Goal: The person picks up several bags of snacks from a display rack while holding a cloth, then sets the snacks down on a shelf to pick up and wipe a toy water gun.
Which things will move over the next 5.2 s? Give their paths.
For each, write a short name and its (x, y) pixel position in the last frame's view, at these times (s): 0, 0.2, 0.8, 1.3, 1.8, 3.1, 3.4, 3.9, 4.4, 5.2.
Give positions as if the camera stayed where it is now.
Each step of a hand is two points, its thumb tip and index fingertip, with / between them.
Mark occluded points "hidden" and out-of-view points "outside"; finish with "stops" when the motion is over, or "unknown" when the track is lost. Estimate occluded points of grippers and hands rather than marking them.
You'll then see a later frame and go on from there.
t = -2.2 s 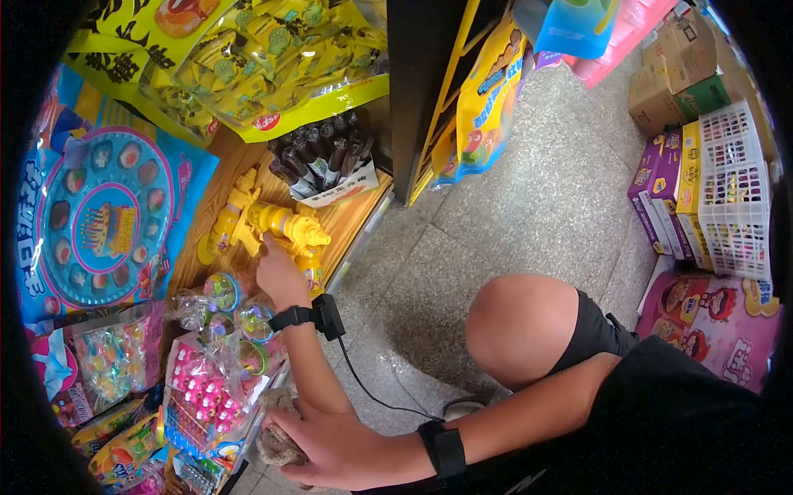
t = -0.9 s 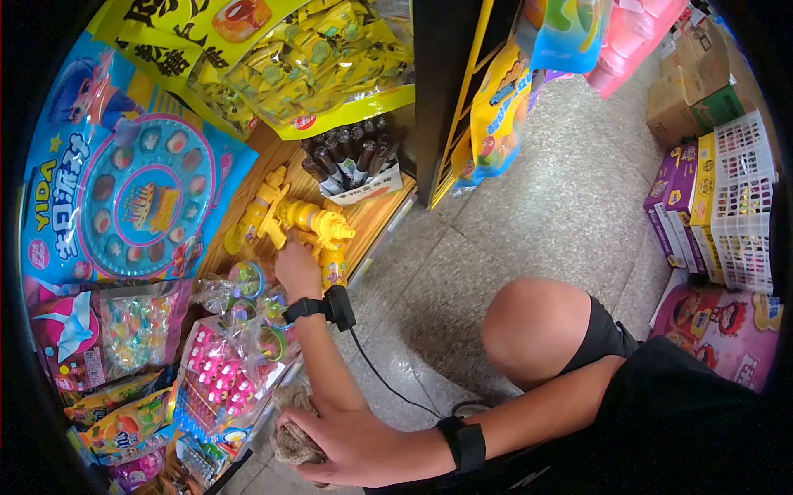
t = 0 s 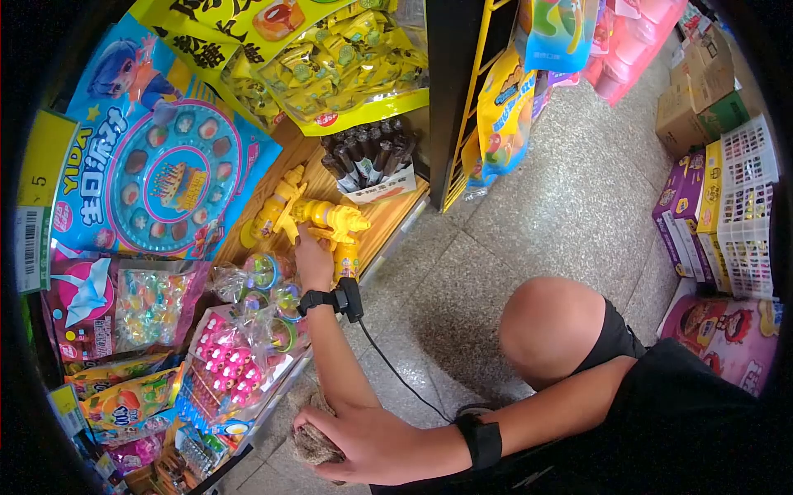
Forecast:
yellow toy water gun: (330, 219) (329, 222) (328, 219) (329, 219) (328, 219) (307, 218) (318, 215) stops
yellow toy water gun: (346, 255) (346, 255) (346, 255) (346, 255) (346, 255) (346, 255) (346, 255) (346, 255) (346, 255) (346, 237)
left hand: (322, 242)/(310, 226) (325, 244)/(313, 230) (327, 245)/(311, 240) (327, 246)/(311, 242) (328, 245)/(311, 238) (298, 245)/(284, 241) (309, 242)/(291, 241) (314, 242)/(297, 232) (332, 250)/(310, 235) (350, 256)/(316, 239)
right hand: (313, 465)/(300, 425) (318, 465)/(303, 424) (324, 459)/(304, 417) (330, 463)/(306, 419) (333, 459)/(305, 417) (344, 466)/(309, 421) (334, 470)/(308, 424) (336, 466)/(310, 422) (344, 461)/(305, 412) (352, 470)/(301, 431)

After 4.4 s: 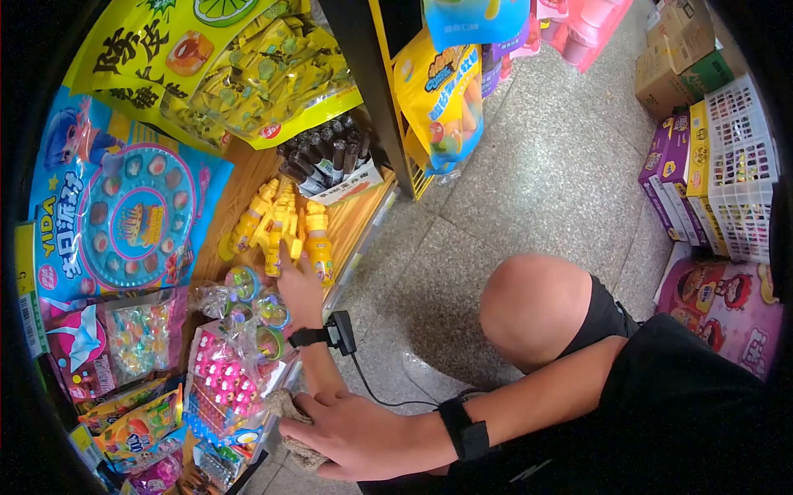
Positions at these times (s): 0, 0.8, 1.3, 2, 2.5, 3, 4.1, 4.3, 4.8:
brown cloth: (295, 433) (287, 435) (287, 444) (289, 433) (284, 440) (284, 449) (259, 455) (257, 447) (262, 446)
left hand: (303, 256)/(282, 243) (326, 257)/(292, 244) (333, 260)/(278, 252) (341, 267)/(317, 252) (350, 268)/(324, 246) (347, 266)/(324, 253) (303, 221)/(281, 217) (298, 238)/(277, 236) (304, 255)/(280, 242)
right hand: (329, 465)/(285, 422) (338, 473)/(284, 440) (328, 481)/(315, 457) (341, 457)/(298, 441) (337, 467)/(299, 449) (334, 476)/(292, 458) (311, 492)/(287, 475) (310, 490)/(284, 474) (312, 489)/(281, 466)

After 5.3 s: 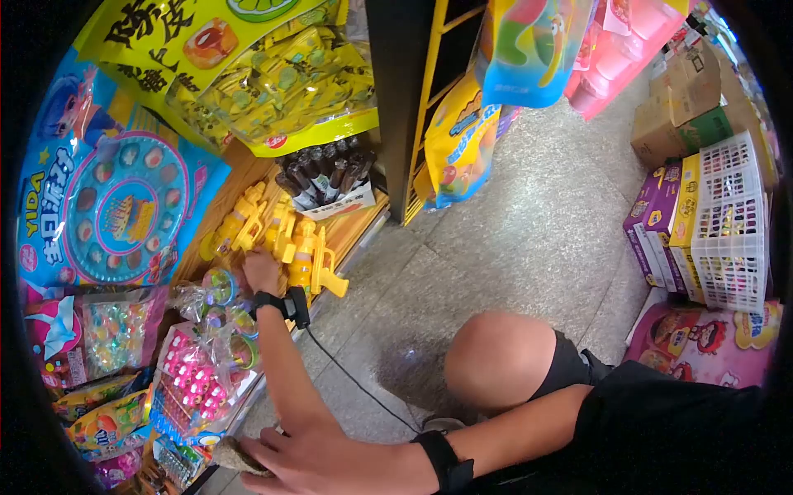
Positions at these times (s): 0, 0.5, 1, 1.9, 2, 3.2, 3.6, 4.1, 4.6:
yellow toy water gun: (239, 223) (243, 224) (253, 221) (278, 269) (282, 278) (231, 249) (225, 228) (242, 226) (241, 219)
brown cloth: (237, 457) (243, 461) (248, 474) (264, 463) (262, 465) (258, 473) (254, 472) (251, 468) (250, 474)
left hand: (263, 253)/(258, 254) (261, 245)/(257, 253) (252, 244)/(259, 250) (289, 307)/(294, 286) (296, 315)/(300, 292) (247, 270)/(249, 265) (243, 237)/(246, 236) (251, 232)/(254, 229) (255, 226)/(259, 222)
right hand: outside/(255, 475) (276, 478)/(257, 450) outside outside/(296, 484) outside/(300, 488) outside/(258, 472) outside/(285, 489) outside/(286, 491) outside

